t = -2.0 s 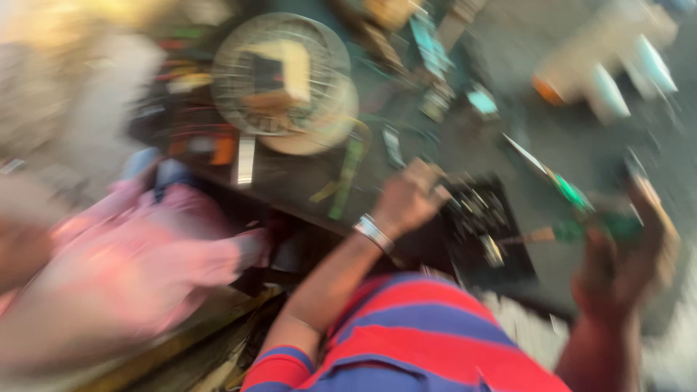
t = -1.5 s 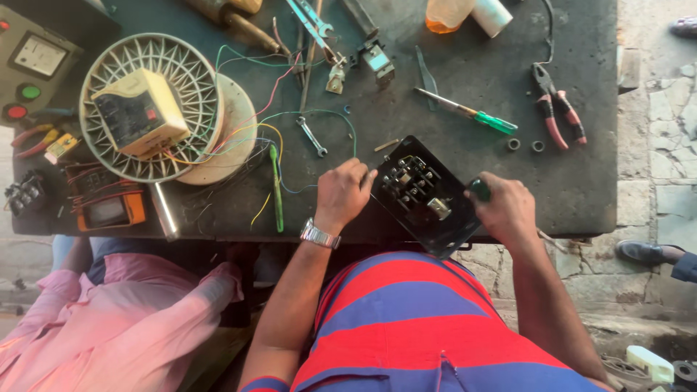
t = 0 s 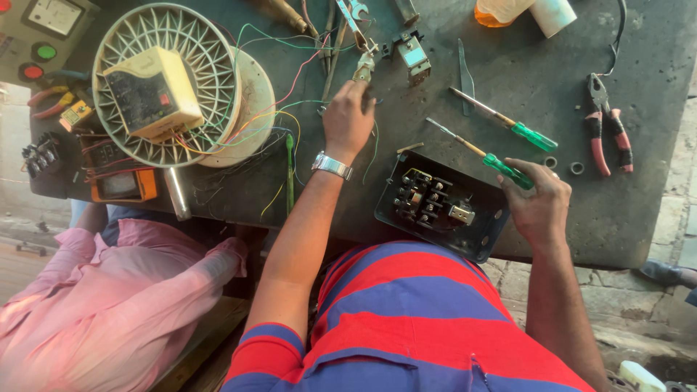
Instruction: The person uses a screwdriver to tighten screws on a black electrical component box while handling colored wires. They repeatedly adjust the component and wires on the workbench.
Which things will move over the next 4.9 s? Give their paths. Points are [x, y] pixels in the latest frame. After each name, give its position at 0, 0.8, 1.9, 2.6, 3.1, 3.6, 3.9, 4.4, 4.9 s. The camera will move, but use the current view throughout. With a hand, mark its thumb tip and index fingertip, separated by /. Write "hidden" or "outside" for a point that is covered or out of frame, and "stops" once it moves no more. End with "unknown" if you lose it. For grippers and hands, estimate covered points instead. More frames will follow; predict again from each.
black electrical component box: [442, 206] [448, 205] [421, 176] stops
large green-handled screwdriver: [485, 156] [470, 158] hidden [471, 161] [535, 152] [518, 201] [502, 193] [495, 194] [481, 201]
small metal coil component: [414, 57] [416, 66] [450, 210] [431, 200] [431, 200] [437, 202] stops
left hand: [376, 97]/[370, 80] [385, 201]/[378, 197] [419, 218]/[366, 172] [362, 263]/[362, 263] [339, 287]/[327, 279] [442, 225]/[434, 178] [438, 221]/[440, 184] [439, 221]/[440, 185] [441, 222]/[438, 180]
right hand: [499, 177]/[508, 159] [415, 80]/[386, 25] [446, 224]/[423, 192] [483, 186]/[488, 153] [536, 163]/[555, 152] [527, 215]/[573, 184] [502, 201]/[543, 172] [492, 203]/[531, 177] [506, 207]/[501, 182]

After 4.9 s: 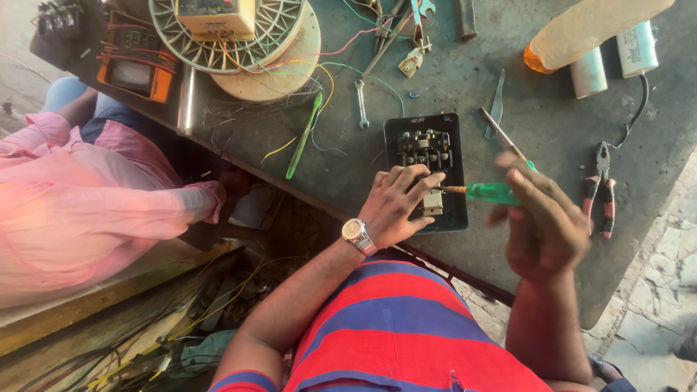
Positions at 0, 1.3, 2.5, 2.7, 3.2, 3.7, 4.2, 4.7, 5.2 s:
large green-handled screwdriver: [485, 192] [467, 173] [452, 184] [455, 184] [463, 175] [472, 187] [467, 190] [453, 186] [442, 184]
right hand: [509, 200]/[513, 172] [493, 161]/[493, 136] [481, 173]/[467, 156] [473, 169]/[479, 142] [480, 170]/[480, 148] [465, 189]/[488, 168] [461, 192]/[481, 170] [463, 174]/[466, 160] [466, 194]/[470, 202]

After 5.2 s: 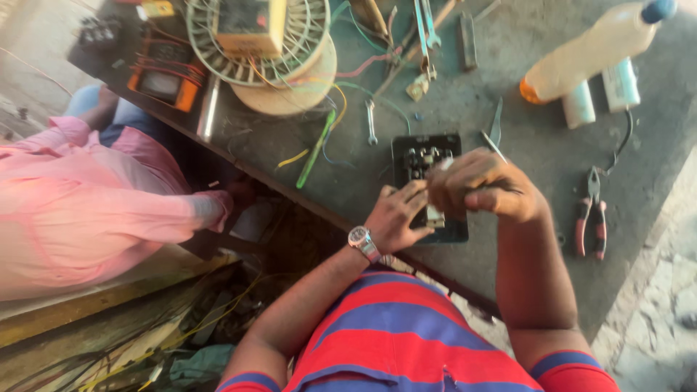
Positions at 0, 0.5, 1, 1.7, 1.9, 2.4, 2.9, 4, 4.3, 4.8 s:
black electrical component box: [428, 187] [429, 185] [428, 185] [429, 185] [428, 186] [429, 185] [427, 190] [438, 212] [437, 210] [443, 214]
large green-handled screwdriver: [452, 189] [458, 186] [454, 195] [452, 184] [449, 187] [463, 184] [477, 218] [500, 254] [502, 253] [510, 252]
small metal coil component: [435, 215] [435, 210] [434, 213] [434, 209] [433, 212] [435, 209] [466, 214] stops
left hand: [432, 233]/[435, 195] [431, 231]/[441, 191] [433, 230]/[436, 193] [431, 229]/[434, 190] [430, 230]/[432, 190] [427, 232]/[433, 191] [399, 186]/[380, 194] [410, 176]/[408, 176] [414, 176]/[409, 177] [393, 185]/[399, 187]
right hand: [475, 197]/[477, 208] [497, 150]/[483, 182] [471, 198]/[470, 210] [472, 164]/[462, 183] [457, 189]/[447, 179] [498, 152]/[477, 167] [458, 211]/[463, 196] [478, 222]/[478, 209] stops

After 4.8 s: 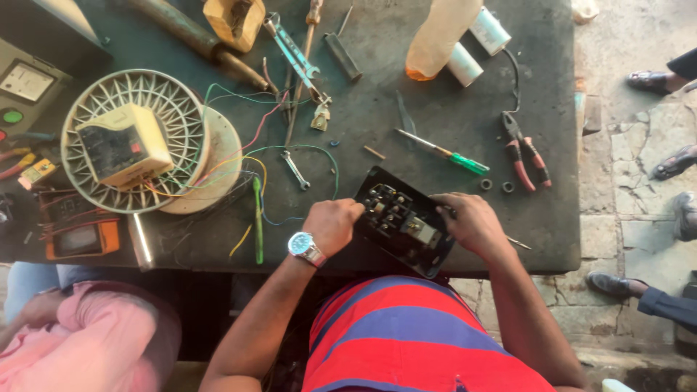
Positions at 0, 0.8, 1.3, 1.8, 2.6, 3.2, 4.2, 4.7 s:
black electrical component box: [404, 222] [414, 208] [406, 212] stops
large green-handled screwdriver: [479, 223] [494, 193] [496, 165] [411, 127] [478, 20] [392, 114] [370, 121] [370, 121]
cream control unit with red button: [124, 145] [129, 138] [81, 140] [189, 117] [295, 70] [332, 53] [301, 76] [301, 76]
bunch of colored wires: [256, 155] [256, 155] [243, 163] [260, 218] [335, 115] [325, 208] [332, 188] [327, 205]
left hand: [349, 217]/[355, 216] [209, 153]/[162, 144] [132, 137]/[2, 147] [245, 113]/outside [314, 249]/[317, 272] [314, 325]/[322, 319] [340, 270]/[359, 273] [327, 285]/[341, 280]
right hand: [439, 210]/[432, 197] [443, 187]/[441, 175] [464, 159]/[465, 150] [357, 149]/[342, 91] outside [316, 59]/[327, 68] [325, 128]/[331, 112] [301, 152]/[300, 152]

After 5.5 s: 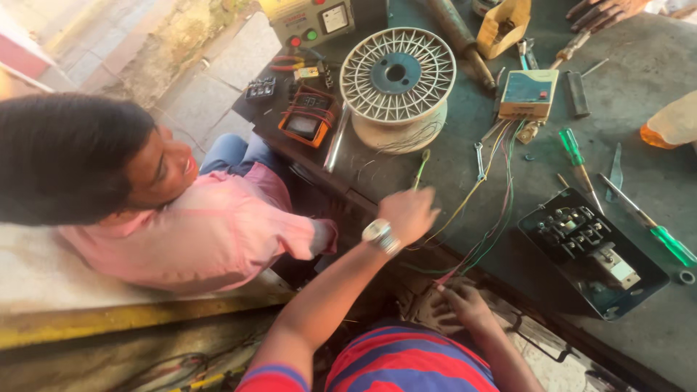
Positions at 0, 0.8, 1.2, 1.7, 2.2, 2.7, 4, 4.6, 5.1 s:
large green-handled screwdriver: [579, 166] [579, 166] [579, 166] [579, 166] [579, 166] [579, 166] [579, 166] [585, 150] [591, 168]
cream control unit with red button: [528, 94] [528, 94] [531, 90] [533, 73] [530, 80] stops
bunch of colored wires: [490, 201] [499, 179] [505, 173] [489, 130] [450, 159] [460, 164] [504, 144] [496, 121] [504, 114]
left hand: [441, 209]/[428, 200] [534, 105]/[522, 103] [547, 99]/[533, 98] [465, 150]/[467, 166] [387, 223]/[394, 231] [433, 248]/[436, 246] [486, 186]/[508, 181] [510, 151]/[509, 144] [534, 149]/[532, 142]
right hand: [434, 281]/[430, 282] [543, 126]/[544, 125] [524, 79]/[525, 84] [545, 64]/[528, 66] [613, 54]/[599, 50] outside [558, 200]/[555, 197] [569, 145]/[576, 126] [559, 163]/[563, 156]

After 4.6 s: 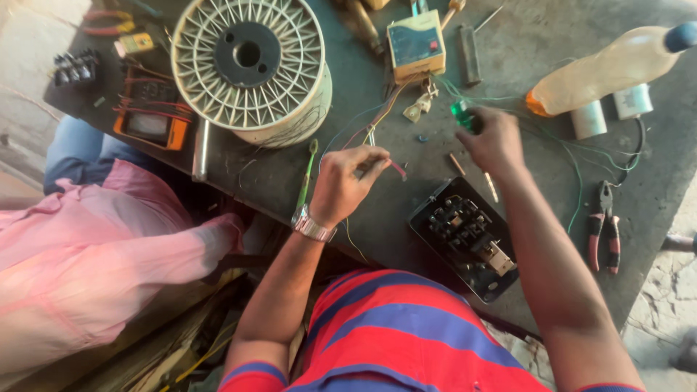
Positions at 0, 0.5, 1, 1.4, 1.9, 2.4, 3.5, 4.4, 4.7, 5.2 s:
black electrical component box: [466, 238] [466, 238] [466, 238] [466, 238] [458, 227] [456, 228] [463, 237] stops
large green-handled screwdriver: [470, 133] [470, 169] [464, 169] [525, 165] [496, 217] [490, 208] stops
bunch of colored wires: [370, 125] [381, 111] [366, 134] [358, 144] [362, 141] [364, 135] [366, 136] [365, 140] stops
left hand: [387, 162]/[387, 153] [413, 156]/[410, 150] [431, 177]/[437, 160] [431, 176]/[428, 175] [441, 202]/[436, 199] [430, 204]/[434, 201] [434, 200]/[433, 199] [437, 201]/[440, 199] stops
right hand: [455, 129]/[462, 105] [440, 167]/[443, 157] [444, 168]/[452, 157] [525, 159]/[528, 130] [555, 237]/[547, 221] [536, 217]/[536, 204] [487, 216]/[504, 193] [495, 217]/[513, 199] [501, 217]/[507, 205] [501, 218]/[517, 208]

